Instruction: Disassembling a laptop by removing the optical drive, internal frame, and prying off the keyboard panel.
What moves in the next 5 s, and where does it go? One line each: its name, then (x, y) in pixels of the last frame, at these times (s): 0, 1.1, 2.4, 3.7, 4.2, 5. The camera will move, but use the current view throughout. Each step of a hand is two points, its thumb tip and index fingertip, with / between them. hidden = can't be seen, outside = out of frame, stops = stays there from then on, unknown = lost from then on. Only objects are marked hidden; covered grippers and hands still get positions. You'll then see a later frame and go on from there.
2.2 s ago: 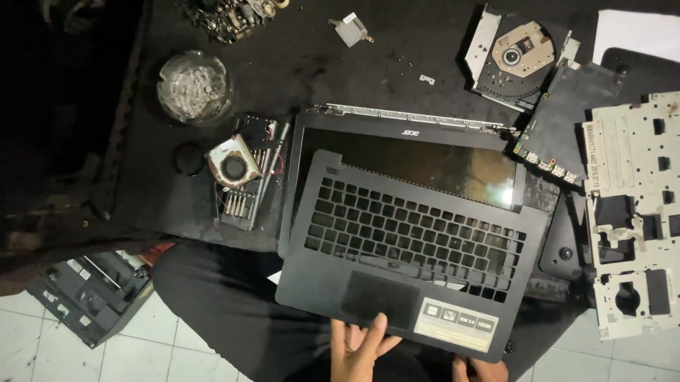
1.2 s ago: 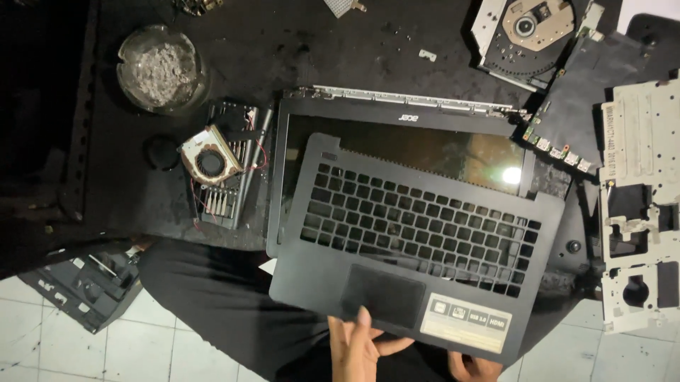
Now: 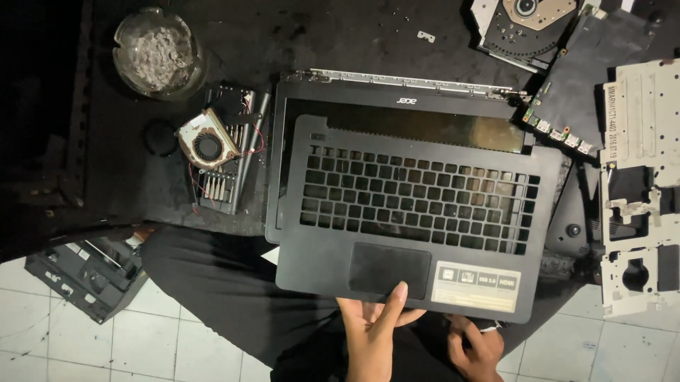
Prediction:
black laptop keyboard panel with touchpad: (416, 218) (419, 202) (409, 204) stops
black and silver screwdriver: (484, 329) (483, 325) (453, 286) (491, 279) (499, 257) (426, 235)
left hand: (401, 286)/(353, 251) (374, 260)/(395, 312) (364, 277)/(381, 300) (388, 282)/(383, 307) (389, 283)/(387, 308) (390, 287)/(389, 304)
right hand: (463, 326)/(456, 329) (462, 324)/(447, 321) (402, 286)/(424, 283) (442, 276)/(466, 274) (444, 252)/(467, 252) (376, 242)/(394, 236)

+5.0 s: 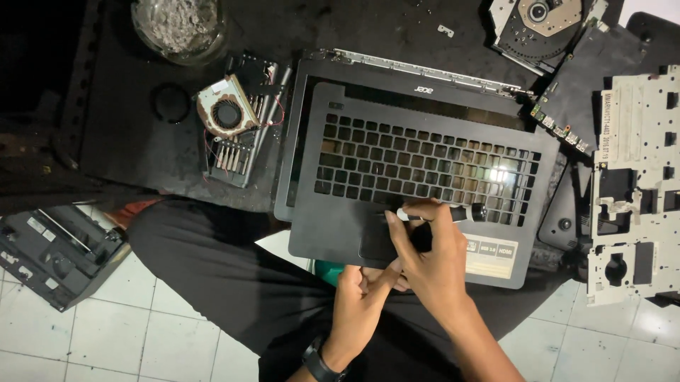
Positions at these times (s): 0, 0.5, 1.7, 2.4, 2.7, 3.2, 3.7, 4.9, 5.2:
black and silver screwdriver: (441, 213) (419, 236) (456, 241) (497, 256) (491, 252) (502, 235) (505, 231) (451, 217) (437, 209)
left hand: (401, 264)/(397, 282) (398, 270)/(358, 291) (405, 268)/(395, 284) (393, 251)/(372, 293) (392, 252)/(367, 292) (394, 252)/(371, 292) (394, 251)/(371, 297) (396, 253)/(405, 275) (396, 257)/(398, 267)
right hand: (391, 219)/(409, 214) (379, 252)/(393, 242) (409, 256)/(427, 250) (447, 265)/(465, 259) (442, 263)/(459, 257) (452, 240)/(469, 235) (449, 228)/(470, 225) (403, 225)/(420, 216) (390, 219)/(405, 214)

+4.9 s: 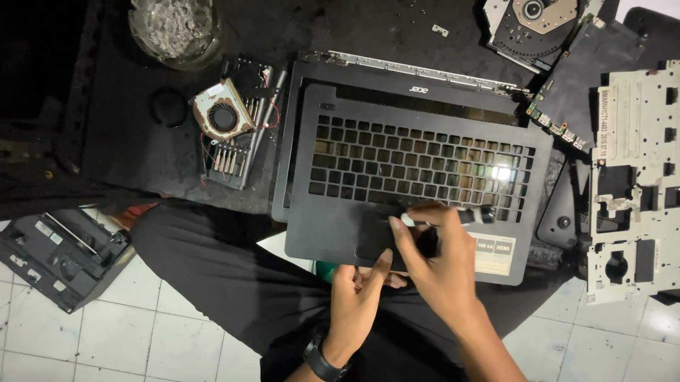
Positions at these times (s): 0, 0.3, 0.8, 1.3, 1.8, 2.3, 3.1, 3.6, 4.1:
black and silver screwdriver: (446, 216) (431, 209) (432, 228) (414, 234) (425, 233) (453, 241) (492, 247) (459, 224) (462, 221)
left hand: (392, 253)/(402, 275) (392, 257)/(395, 267) (368, 251)/(368, 240) (386, 265)/(352, 293) (392, 264)/(365, 293) (401, 268)/(395, 269) (401, 264)/(384, 258) (400, 268)/(386, 251) (403, 266)/(389, 257)
right hand: (398, 225)/(415, 216) (385, 220)/(400, 214) (386, 240)/(402, 230) (374, 251)/(390, 246) (381, 254)/(398, 246) (407, 255)/(423, 245) (441, 258)/(458, 251) (410, 234)/(425, 231) (414, 235)/(431, 231)

